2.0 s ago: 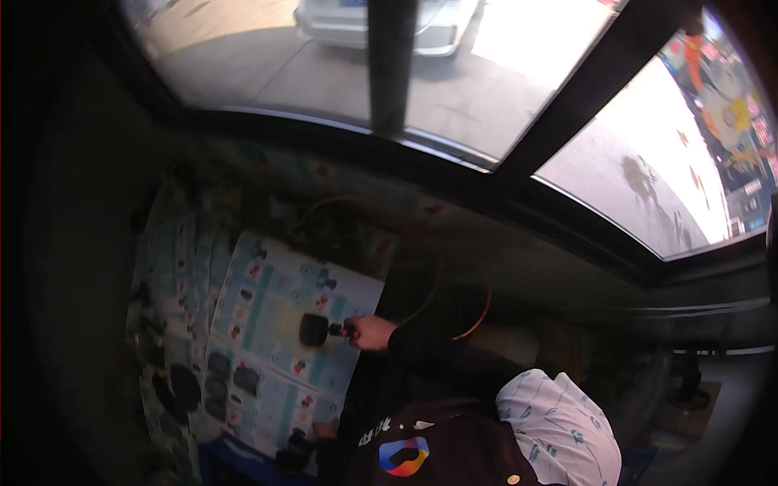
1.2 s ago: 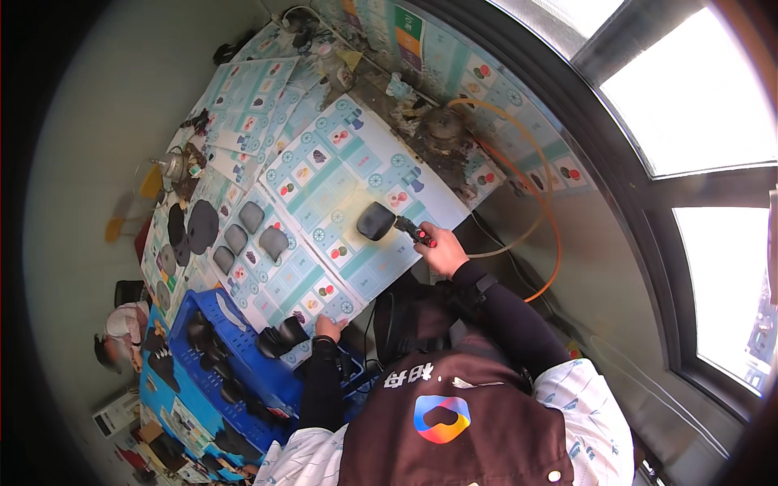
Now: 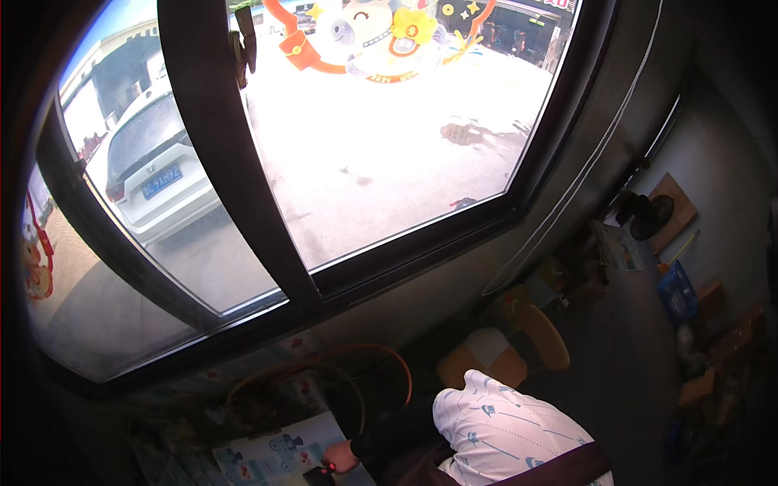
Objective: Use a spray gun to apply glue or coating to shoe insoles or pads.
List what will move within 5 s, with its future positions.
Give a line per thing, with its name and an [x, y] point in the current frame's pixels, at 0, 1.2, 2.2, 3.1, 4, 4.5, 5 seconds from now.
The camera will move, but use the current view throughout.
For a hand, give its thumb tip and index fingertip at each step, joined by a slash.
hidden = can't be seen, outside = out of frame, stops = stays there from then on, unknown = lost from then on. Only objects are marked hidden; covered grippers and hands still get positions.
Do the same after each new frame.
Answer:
left hand: [329, 380]/[320, 375] [325, 395]/[320, 387] outside stops
right hand: [338, 469]/[336, 466] [334, 455]/[332, 451] [341, 460]/[334, 454] [336, 456]/[330, 449] [341, 464]/[334, 459] [339, 467]/[334, 463] [345, 467]/[341, 463]

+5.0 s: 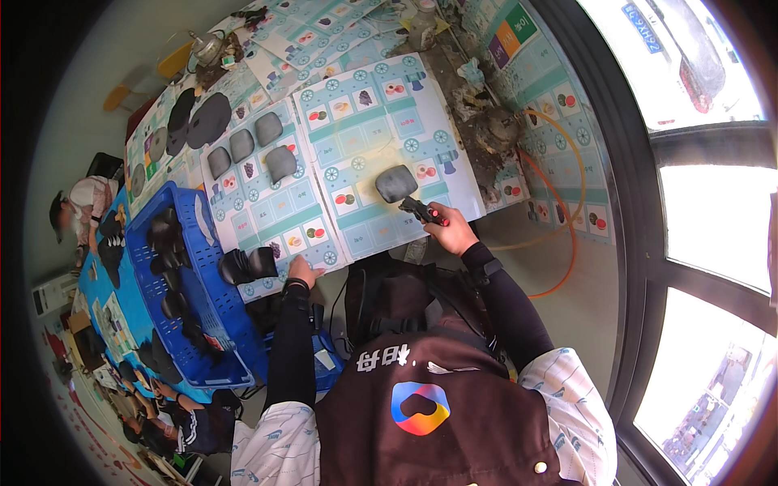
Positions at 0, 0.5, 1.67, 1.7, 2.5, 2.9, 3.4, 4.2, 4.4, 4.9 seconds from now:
black spray gun with red knobs: [421, 211] [428, 208] [433, 203] [428, 205] [432, 184] [430, 183] [436, 194] [426, 209] [439, 209] [469, 219]
left hand: [323, 271]/[304, 260] [322, 271]/[303, 261] [323, 274]/[304, 264] [323, 274]/[304, 263] [324, 273]/[305, 260] [324, 273]/[304, 261] [324, 272]/[304, 260] [322, 269]/[303, 258] [329, 250]/[309, 247] [408, 171]/[349, 189]
right hand: [426, 226]/[429, 220] [433, 225]/[434, 218] [431, 222]/[433, 218] [430, 222]/[433, 218] [430, 200]/[434, 197] [428, 199]/[430, 196] [436, 208]/[441, 206] [431, 226]/[434, 218] [442, 226]/[445, 218] [468, 235]/[470, 227]

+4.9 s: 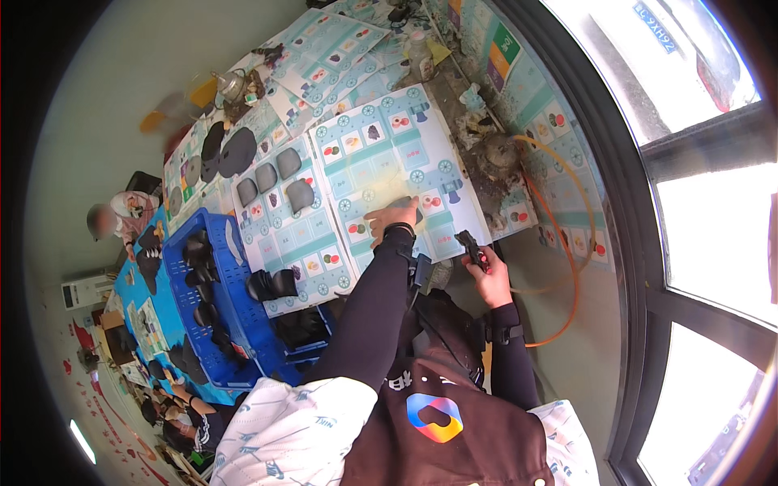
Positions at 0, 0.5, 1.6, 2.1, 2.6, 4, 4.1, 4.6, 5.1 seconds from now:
black spray gun with red knobs: [470, 248] [476, 258] [456, 251] [443, 233] [440, 230] [424, 240] [427, 239] [404, 256] [404, 271]
dark gray curved pad: [405, 209] [395, 206] [256, 213] [228, 243] stops
left hand: [416, 202]/[362, 219] [415, 203]/[365, 217] [287, 204]/[284, 183] [291, 246]/[269, 228] [322, 323]/[324, 333] [363, 300]/[334, 280] [365, 298]/[337, 278] [340, 348]/[339, 339] [333, 320]/[325, 305]
right hand: [469, 264]/[472, 256] [474, 274]/[476, 261] [458, 268]/[457, 259] [447, 247]/[445, 240] [445, 245]/[441, 237] [428, 255]/[429, 247] [430, 256]/[432, 247] [426, 253]/[430, 243] [437, 276]/[444, 268]

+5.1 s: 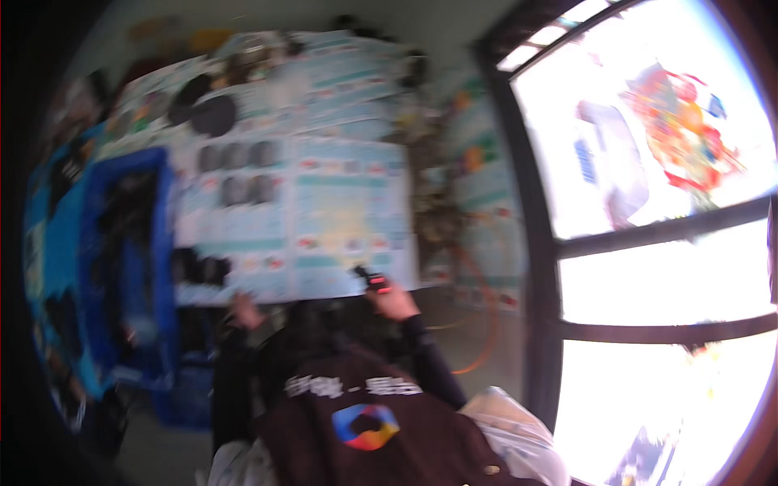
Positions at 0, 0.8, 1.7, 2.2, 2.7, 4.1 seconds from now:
black spray gun with red knobs: [371, 281] [399, 255] [390, 257] [387, 267] [401, 272] [443, 284]
mottled gray and black pad: hidden hidden hidden hidden [195, 91] [384, 232]
left hand: [262, 301]/[259, 283] [77, 162]/[89, 157] [96, 112]/[100, 109] [167, 40]/[171, 38] [185, 106]/[191, 102] [370, 233]/[367, 225]
right hand: [402, 294]/[406, 290] [398, 266]/[396, 261] [382, 271]/[388, 267] [379, 282]/[391, 276] [397, 287]/[399, 277] [439, 295]/[438, 289]

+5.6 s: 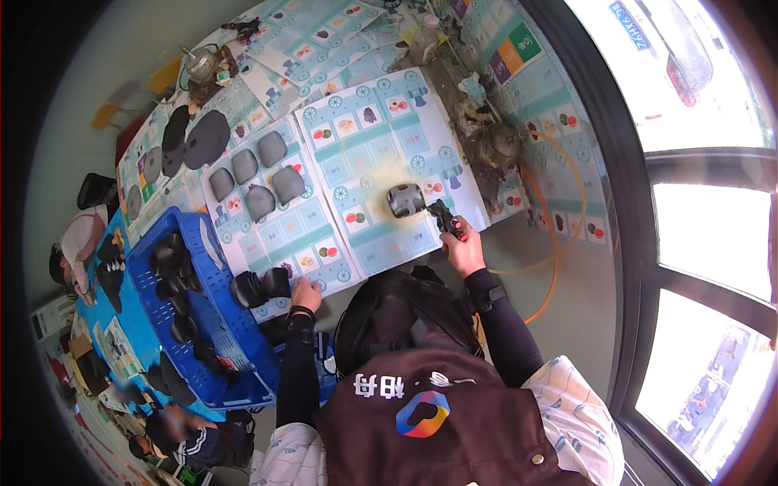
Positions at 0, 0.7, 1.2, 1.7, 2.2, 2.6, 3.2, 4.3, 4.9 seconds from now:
left hand: [319, 281]/[310, 283] [309, 277]/[301, 281] [308, 274]/[303, 276] [306, 273]/[303, 276] [314, 264]/[302, 273] stops

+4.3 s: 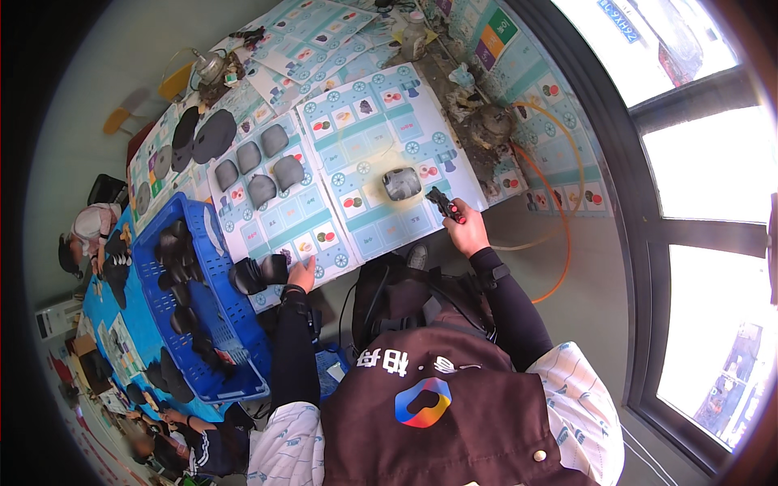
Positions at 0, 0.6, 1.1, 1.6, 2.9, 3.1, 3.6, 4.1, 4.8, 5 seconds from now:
black spray gun with red knobs: [442, 204] [436, 208] [434, 210] [436, 198] [426, 159] [420, 157] [413, 161] [423, 157] [433, 180] [435, 172]
left hand: [313, 256]/[304, 268] [314, 256]/[305, 268] [314, 257]/[305, 269] [315, 261]/[307, 272] [322, 279]/[312, 287] [322, 278]/[312, 286] [323, 276]/[312, 285] stops
right hand: [447, 219]/[452, 211] [441, 225]/[444, 216] [441, 225]/[444, 218] [440, 213]/[444, 209] [428, 168]/[431, 174] [422, 167]/[425, 174] [416, 172]/[416, 178] [426, 168]/[426, 173] [438, 191]/[439, 193] [437, 182]/[438, 183]

